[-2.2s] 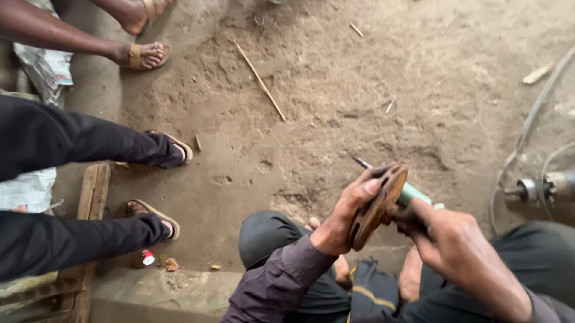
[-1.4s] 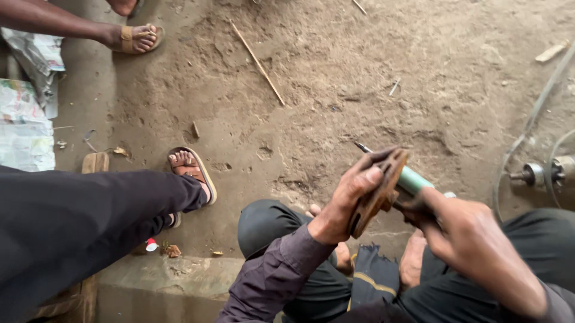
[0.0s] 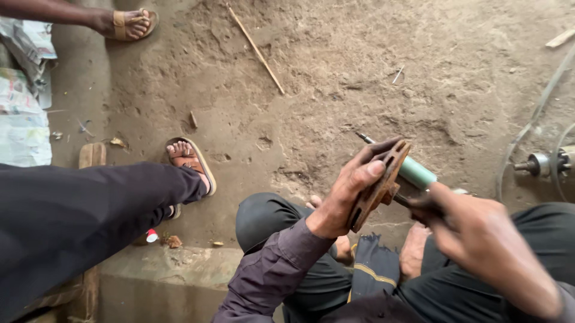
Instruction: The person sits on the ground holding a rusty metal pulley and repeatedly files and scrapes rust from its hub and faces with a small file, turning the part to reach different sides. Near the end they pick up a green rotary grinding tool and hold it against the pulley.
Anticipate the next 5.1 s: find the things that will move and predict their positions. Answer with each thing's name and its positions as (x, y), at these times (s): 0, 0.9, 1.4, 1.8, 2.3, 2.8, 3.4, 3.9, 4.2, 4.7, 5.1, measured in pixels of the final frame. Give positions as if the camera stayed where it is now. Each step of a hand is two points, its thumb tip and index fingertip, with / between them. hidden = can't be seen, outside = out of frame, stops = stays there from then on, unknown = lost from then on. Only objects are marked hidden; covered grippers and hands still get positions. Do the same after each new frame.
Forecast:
rusty metal pulley: (381, 185) (379, 187) (381, 185) (380, 183) (376, 183) (351, 174) (301, 204) (287, 205) (291, 204) (305, 210) (318, 212)
small dark metal file: (415, 206) (415, 208) (416, 207) (413, 202) (409, 203) (461, 201) (387, 209) (395, 268) (393, 261) (346, 233) (346, 222)
left hand: (376, 165)/(398, 140) (377, 165)/(399, 141) (377, 166)/(400, 143) (375, 160)/(396, 141) (372, 161)/(397, 142) (331, 155)/(358, 133) (273, 215)/(287, 161) (263, 215)/(271, 168) (268, 212)/(276, 171) (273, 198)/(302, 176) (293, 191)/(320, 175)
right hand: (421, 217)/(419, 201) (419, 214)/(416, 197) (421, 217)/(417, 196) (421, 217)/(419, 196) (420, 216)/(418, 196) (461, 204)/(458, 193) (398, 215)/(391, 204) (384, 266)/(384, 255) (385, 268)/(380, 252) (347, 233)/(335, 230) (345, 219)/(339, 222)

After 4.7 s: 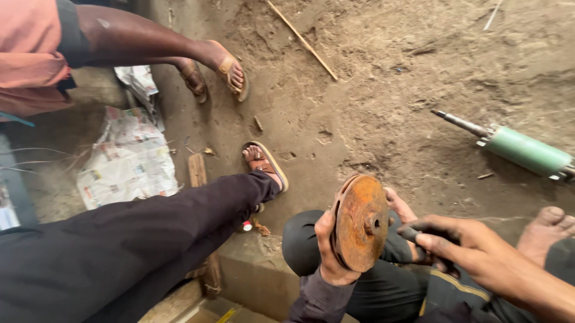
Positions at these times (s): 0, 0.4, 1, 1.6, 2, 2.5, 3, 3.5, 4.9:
rusty metal pulley: (361, 223) (379, 222) (381, 221) (381, 223) (383, 223) (382, 225) (389, 227) (382, 221) (392, 227)
small dark metal file: (422, 239) (421, 228) (421, 223) (425, 230) (424, 232) (425, 233) (427, 233) (423, 228) (435, 241)
left hand: (322, 214)/(359, 181) (346, 202)/(382, 177) (351, 199)/(385, 176) (351, 202)/(382, 174) (355, 202)/(386, 176) (354, 204)/(389, 175) (362, 210)/(395, 178) (353, 203)/(386, 175) (367, 213)/(401, 182)
right hand: (422, 240)/(410, 233) (417, 225)/(413, 225) (414, 228)/(415, 217) (424, 242)/(415, 223) (419, 248)/(409, 221) (423, 246)/(413, 223) (435, 246)/(434, 222) (434, 245)/(426, 226) (448, 260)/(450, 244)

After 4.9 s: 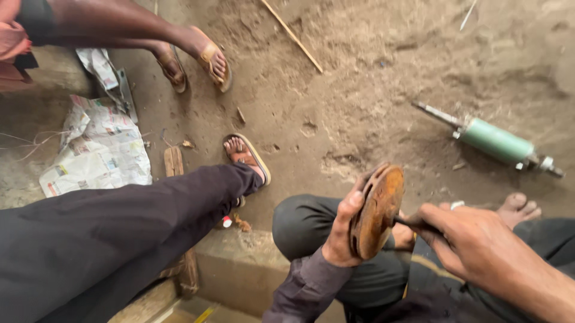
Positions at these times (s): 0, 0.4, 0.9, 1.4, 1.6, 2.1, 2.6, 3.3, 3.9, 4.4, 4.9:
rusty metal pulley: (378, 211) (382, 216) (382, 216) (383, 219) (381, 218) (384, 216) (390, 213) (388, 210) (378, 202) (367, 193) (377, 185)
small dark metal file: (417, 225) (423, 231) (428, 230) (429, 229) (424, 228) (434, 228) (439, 223) (435, 218) (427, 223) (416, 202) (415, 193)
left hand: (355, 196)/(386, 168) (362, 201)/(395, 169) (362, 201)/(394, 167) (364, 203)/(395, 171) (362, 198)/(395, 168) (366, 199)/(397, 168) (372, 190)/(402, 162) (368, 189)/(400, 159) (356, 184)/(384, 157) (319, 174)/(372, 145) (333, 161)/(388, 142)
right hand: (429, 242)/(430, 228) (432, 243)/(431, 230) (432, 241)/(430, 227) (434, 244)/(432, 232) (430, 240)/(431, 229) (432, 236)/(428, 225) (436, 234)/(434, 218) (437, 226)/(436, 217) (448, 236)/(442, 221) (436, 213)/(424, 192) (427, 201)/(402, 190)

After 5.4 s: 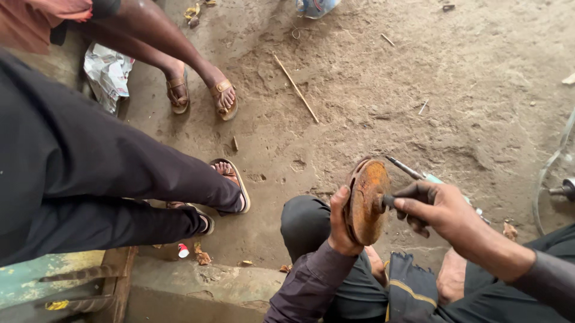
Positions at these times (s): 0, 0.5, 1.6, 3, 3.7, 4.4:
rusty metal pulley: (367, 202) (369, 212) (370, 218) stops
small dark metal file: (398, 204) (396, 216) (403, 223) (411, 224) (401, 226) (400, 228)
left hand: (339, 188)/(368, 171) (335, 195)/(373, 181) (346, 207)/(371, 176) (340, 203)/(373, 188) (344, 205)/(372, 183) (346, 208)/(372, 180)
right hand: (403, 209)/(398, 191) (406, 227)/(390, 212) (396, 231)/(397, 217) (411, 229)/(399, 217) (395, 232)/(395, 222) (397, 236)/(393, 224)

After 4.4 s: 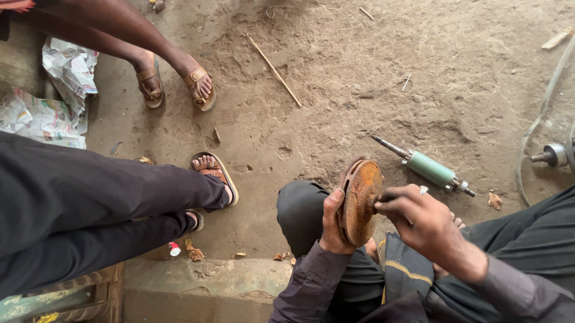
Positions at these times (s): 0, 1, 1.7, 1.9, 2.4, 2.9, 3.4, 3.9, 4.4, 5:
rusty metal pulley: (361, 202) (362, 204) (366, 206) (366, 205) (362, 211) (365, 209) (369, 208) (368, 204) (365, 202) (387, 185)
small dark metal file: (391, 206) (394, 209) (384, 211) (391, 217) (382, 223) (383, 214) (391, 217) (388, 210) (386, 207) (410, 191)
left hand: (335, 191)/(360, 161) (341, 195)/(360, 162) (349, 196)/(364, 161) (356, 202)/(366, 160) (353, 208)/(364, 167) (356, 206)/(368, 166) (359, 208)/(374, 163) (354, 195)/(372, 159) (350, 188)/(369, 160) (376, 188)/(382, 166)
right hand: (388, 215)/(383, 204) (394, 220)/(390, 198) (389, 211)/(395, 206) (386, 209)/(386, 211) (381, 215)/(386, 223) (383, 215)/(383, 212) (386, 216)/(388, 212) (389, 214)/(393, 199) (394, 210)/(391, 198) (417, 191)/(418, 181)

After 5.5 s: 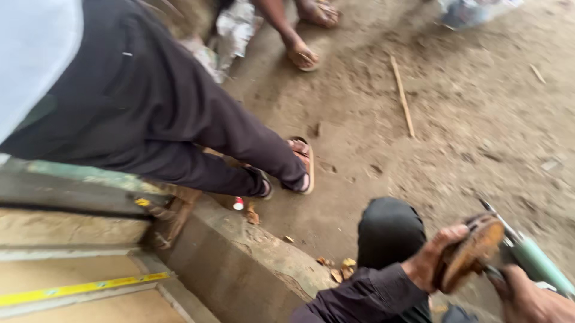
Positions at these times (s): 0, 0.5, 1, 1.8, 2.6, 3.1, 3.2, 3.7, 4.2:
rusty metal pulley: (470, 254) (443, 254) (445, 268) (446, 270) (434, 270) (423, 268) (418, 265) (398, 242) (410, 239)
small dark metal file: (496, 275) (483, 280) (479, 304) (489, 299) (461, 299) (443, 297) (444, 298) (426, 268) (446, 266)
left hand: (456, 228)/(479, 234) (412, 229)/(455, 223) (404, 225)/(466, 224) (404, 223)/(466, 216) (398, 227)/(457, 226) (389, 227)/(447, 223) (382, 226)/(443, 223) (368, 202)/(425, 202) (393, 216)/(433, 214)
right hand: (491, 278)/(501, 273) (475, 281)/(497, 273) (475, 293)/(485, 294) (526, 320)/(529, 318) (455, 299)/(459, 292) (439, 298)/(440, 292) (428, 293)/(434, 288) (415, 265)/(423, 262) (437, 264)/(446, 260)

